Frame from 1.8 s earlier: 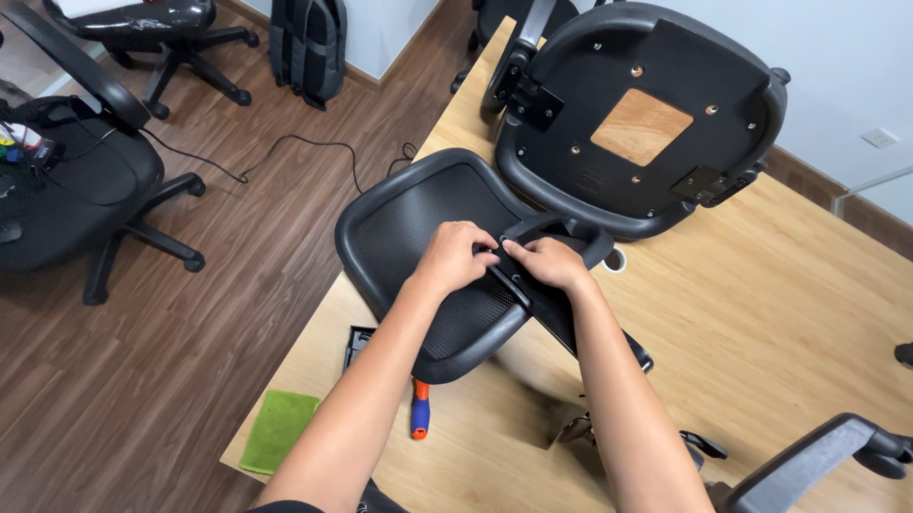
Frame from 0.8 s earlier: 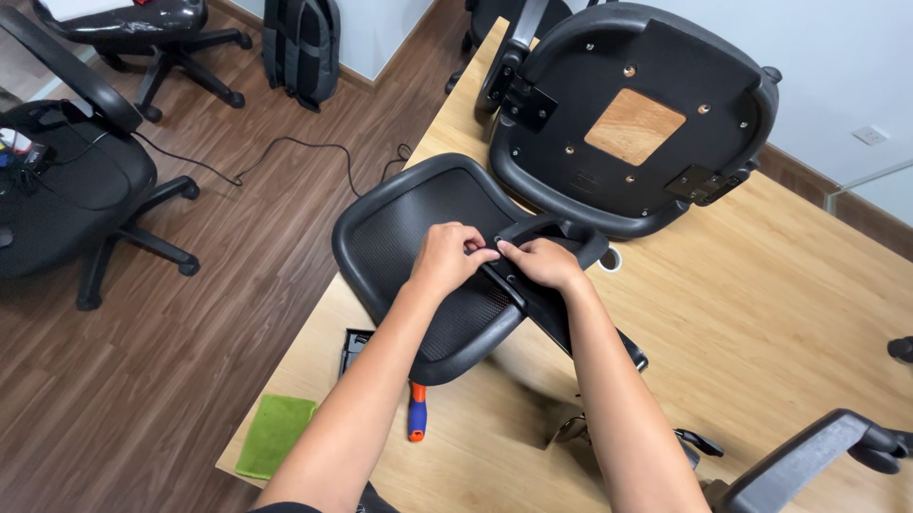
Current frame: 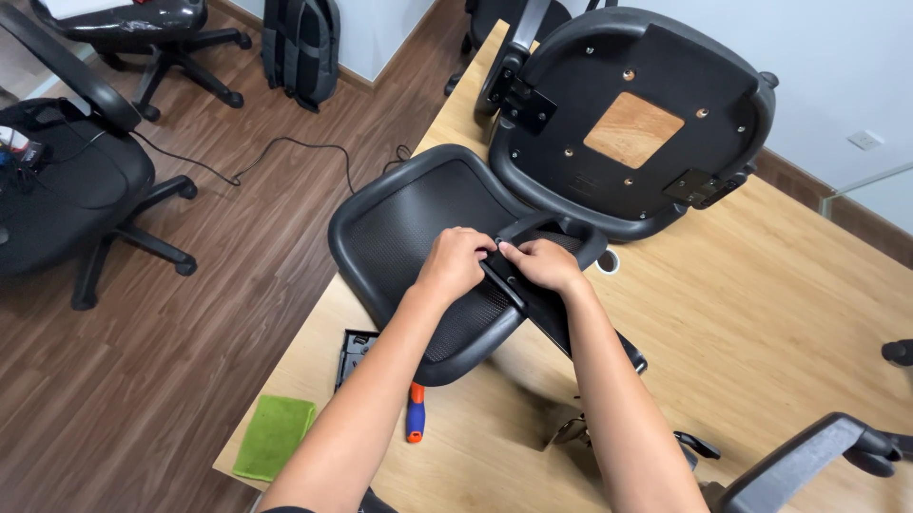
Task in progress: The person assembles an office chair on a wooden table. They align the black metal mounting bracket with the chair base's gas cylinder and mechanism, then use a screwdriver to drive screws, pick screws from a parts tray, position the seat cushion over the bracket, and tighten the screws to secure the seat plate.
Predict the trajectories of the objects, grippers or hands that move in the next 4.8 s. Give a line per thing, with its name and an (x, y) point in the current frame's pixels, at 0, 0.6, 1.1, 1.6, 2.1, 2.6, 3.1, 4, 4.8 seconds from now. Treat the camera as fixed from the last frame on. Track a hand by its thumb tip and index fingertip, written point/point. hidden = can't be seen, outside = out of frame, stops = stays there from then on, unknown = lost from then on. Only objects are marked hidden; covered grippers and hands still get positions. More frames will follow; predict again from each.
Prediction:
orange and blue screwdriver: (415, 410) (415, 410) (415, 410) (415, 410) (415, 410) (415, 410) (415, 410) (427, 399) (400, 318)
left hand: (482, 251)/(491, 247) (490, 251)/(498, 237) (498, 254)/(484, 243) (492, 253)/(484, 247) (493, 251)/(487, 247) (447, 281)/(446, 275) (422, 343)/(409, 353) (438, 404)/(420, 389) (416, 320)/(403, 305)

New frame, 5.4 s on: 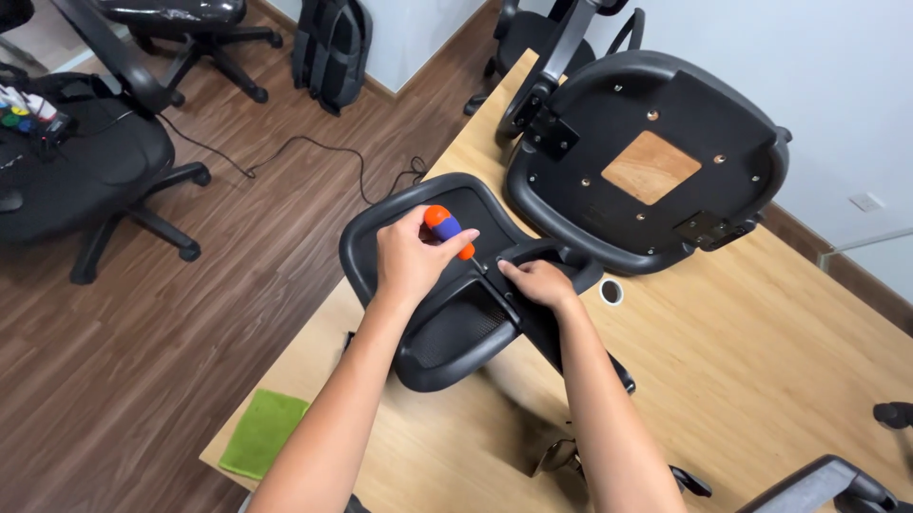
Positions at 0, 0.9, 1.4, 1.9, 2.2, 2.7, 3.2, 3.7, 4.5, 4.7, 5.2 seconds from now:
orange and blue screwdriver: (455, 238) (474, 228) (480, 229) (483, 230) (485, 227) (497, 228) (512, 225) (502, 223) stops
left hand: (474, 233)/(443, 227) (489, 219)/(458, 212) (494, 221)/(460, 211) (497, 227)/(466, 214) (501, 225)/(466, 215) (505, 227)/(490, 181) (510, 210)/(516, 172) (506, 205)/(508, 170) (523, 215)/(515, 177) (514, 212)/(517, 178) (524, 221)/(516, 184)

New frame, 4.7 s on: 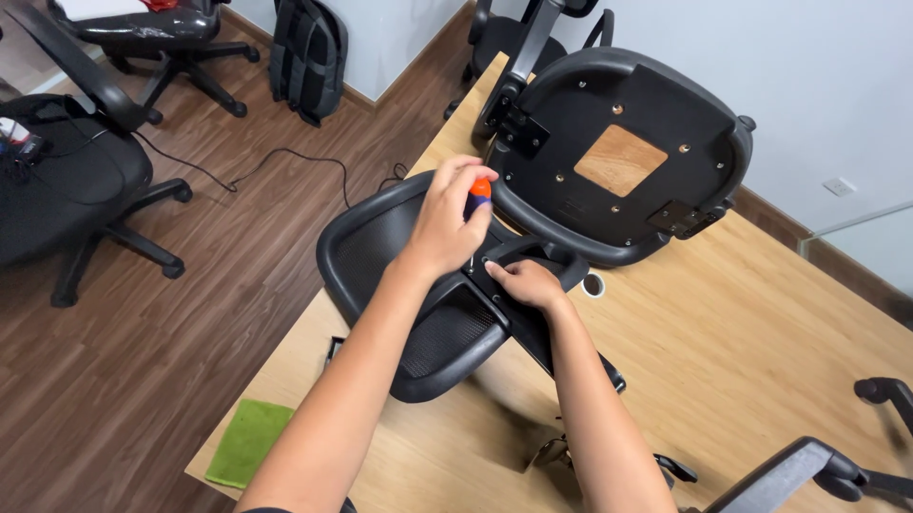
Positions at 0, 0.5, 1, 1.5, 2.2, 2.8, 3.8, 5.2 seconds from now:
left hand: (492, 207)/(493, 173) (503, 215)/(492, 179) (506, 215)/(491, 180) (496, 218)/(488, 175) (487, 210)/(481, 178) (495, 208)/(491, 174) (497, 214)/(498, 179) (508, 183)/(476, 195)

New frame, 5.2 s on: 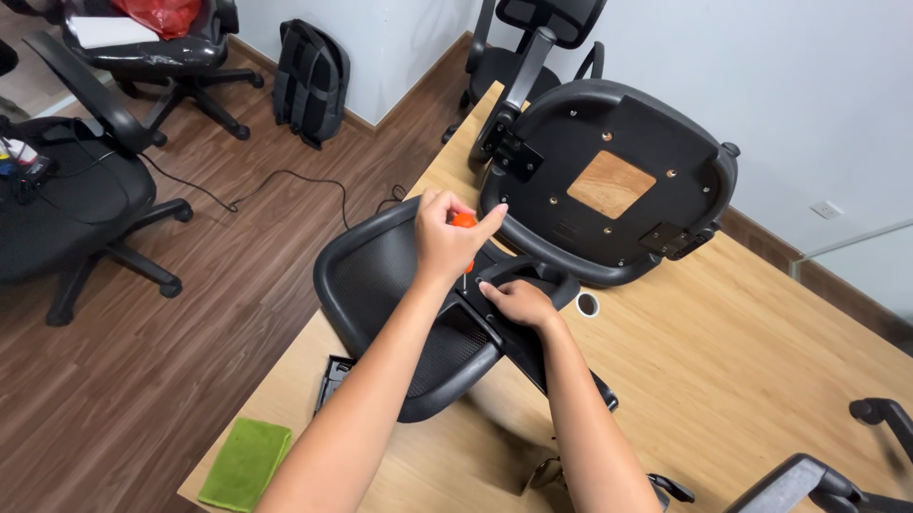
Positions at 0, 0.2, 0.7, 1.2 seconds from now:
orange and blue screwdriver: (466, 242) (474, 247) (471, 241) (527, 246)
left hand: (503, 209)/(471, 221) (506, 223)/(478, 210) (474, 215)/(483, 200) (498, 305)/(507, 273)

